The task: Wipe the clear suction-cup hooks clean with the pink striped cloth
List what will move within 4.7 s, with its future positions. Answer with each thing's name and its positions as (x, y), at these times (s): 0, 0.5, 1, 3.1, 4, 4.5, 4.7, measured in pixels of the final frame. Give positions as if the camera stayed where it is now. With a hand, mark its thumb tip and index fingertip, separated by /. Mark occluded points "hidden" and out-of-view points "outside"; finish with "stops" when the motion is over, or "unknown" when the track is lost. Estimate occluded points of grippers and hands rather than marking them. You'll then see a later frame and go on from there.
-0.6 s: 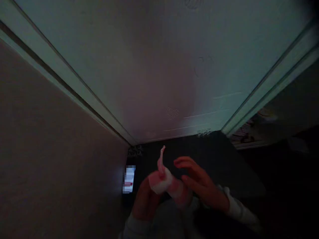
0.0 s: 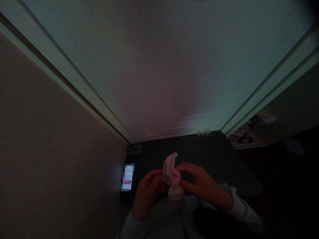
clear suction-cup hook: (166, 179) (166, 179) (165, 181) (173, 173) (169, 178) (163, 175) (162, 175)
left hand: (160, 176)/(163, 173) (165, 185)/(164, 176) (165, 188)/(166, 176) (173, 187)/(174, 182) (164, 180)/(164, 174) (159, 177)/(160, 180) (158, 178)/(160, 181)
right hand: (177, 181)/(173, 178) (179, 179)/(178, 180) (177, 184)/(178, 187) (171, 168)/(160, 164) (171, 172)/(167, 174) (169, 178)/(168, 176) (168, 181)/(166, 175)

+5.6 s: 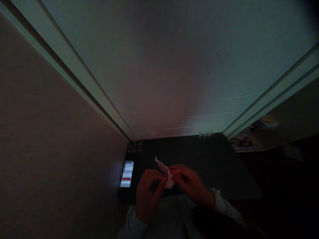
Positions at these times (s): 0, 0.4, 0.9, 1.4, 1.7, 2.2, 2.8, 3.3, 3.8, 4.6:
pink and white striped cloth: (167, 175) (168, 177) (169, 177) (172, 173) (172, 172) (171, 173) (170, 178) (173, 173) (173, 171) (178, 184)
clear suction-cup hook: (166, 175) (166, 176) (168, 177) (166, 175) (165, 173) (168, 179) (167, 178) (172, 179) (177, 181) (170, 175)
left hand: (163, 179)/(164, 181) (164, 179)/(164, 181) (167, 183)/(169, 183) (167, 181)/(166, 182) (165, 180)/(165, 181) (169, 183)/(169, 176) (168, 181)/(167, 173) (173, 188)/(177, 176) (174, 192)/(181, 185) (167, 179)/(164, 172)
right hand: (173, 178)/(167, 174) (173, 178)/(168, 175) (168, 178)/(165, 183) (172, 175)/(166, 168) (173, 173)/(168, 163) (170, 175)/(170, 174) (168, 181)/(169, 184) (175, 171)/(169, 175) (174, 170)/(170, 174) (179, 166)/(173, 165)

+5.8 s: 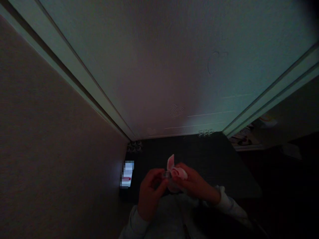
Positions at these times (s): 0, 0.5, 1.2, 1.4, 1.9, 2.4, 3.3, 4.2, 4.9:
pink and white striped cloth: (175, 173) (173, 178) (174, 175) (171, 176) (169, 175) (172, 172) (175, 171) (184, 167) (177, 175)
clear suction-cup hook: (167, 175) (168, 177) (165, 174) (164, 175) (162, 176) (163, 167) (169, 170) (172, 172) (172, 181)
left hand: (167, 180)/(164, 172) (168, 179)/(163, 169) (161, 173)/(154, 163) (160, 172)/(155, 169) (159, 169)/(157, 175) (165, 174)/(161, 168) (165, 177)/(162, 170) (171, 183)/(168, 179) (174, 183)/(171, 181)
right hand: (173, 178)/(174, 177) (172, 181)/(174, 187) (180, 169)/(168, 172) (180, 169)/(165, 171) (171, 177)/(162, 179) (173, 171)/(165, 170) (174, 175)/(175, 171) (191, 157)/(182, 159) (180, 174)/(173, 175)

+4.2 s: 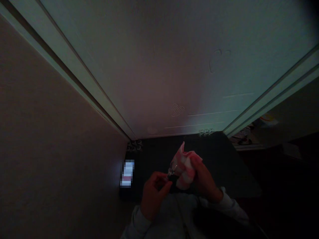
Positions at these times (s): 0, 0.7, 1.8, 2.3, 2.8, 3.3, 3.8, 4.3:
pink and white striped cloth: (184, 167) (177, 175) (178, 173) (176, 169) (178, 173) (179, 173) (176, 170) (177, 173)
clear suction-cup hook: (172, 171) (172, 181) hidden hidden hidden hidden hidden hidden
left hand: (171, 182)/(168, 178) (174, 183)/(171, 181) (177, 189)/(177, 180) (172, 177)/(174, 181) (175, 186)/(175, 179) (176, 190)/(182, 185) (174, 188)/(178, 184) (178, 190)/(182, 188)
right hand: (191, 157)/(182, 158) (180, 174)/(173, 175) (177, 170)/(174, 169) (181, 169)/(178, 163) (175, 170)/(172, 164) (178, 163)/(175, 160) (171, 169)/(169, 163) (176, 164)/(173, 166)

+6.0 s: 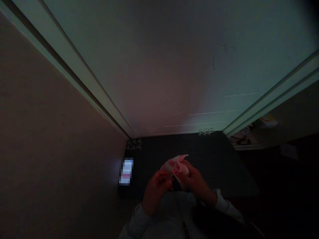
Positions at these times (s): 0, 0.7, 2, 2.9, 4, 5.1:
pink and white striped cloth: (177, 167) (176, 170) (178, 170) (178, 165) (182, 168) (184, 170)
clear suction-cup hook: (172, 175) (169, 178) (171, 177) (175, 179) stops
left hand: (173, 180)/(169, 176) (171, 186)/(169, 179) (171, 179)/(168, 179) (175, 191)/(175, 185) (173, 192)/(173, 183) (168, 186)/(169, 174)
right hand: (175, 171)/(174, 165) (172, 177)/(175, 177) (175, 176)/(172, 172) (179, 182)/(178, 176) (179, 182)/(182, 186) unknown

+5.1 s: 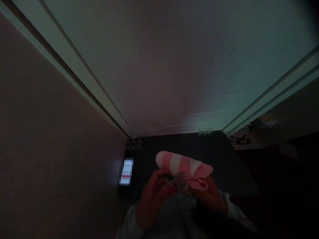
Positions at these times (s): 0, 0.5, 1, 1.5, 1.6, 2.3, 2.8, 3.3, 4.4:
left hand: (168, 185)/(169, 174) (166, 185)/(169, 171) (168, 189)/(171, 175) (166, 190)/(171, 175) (168, 192)/(173, 177) (170, 195)/(178, 200) (167, 182)/(169, 174) (171, 188)/(172, 179) (173, 190)/(177, 187)

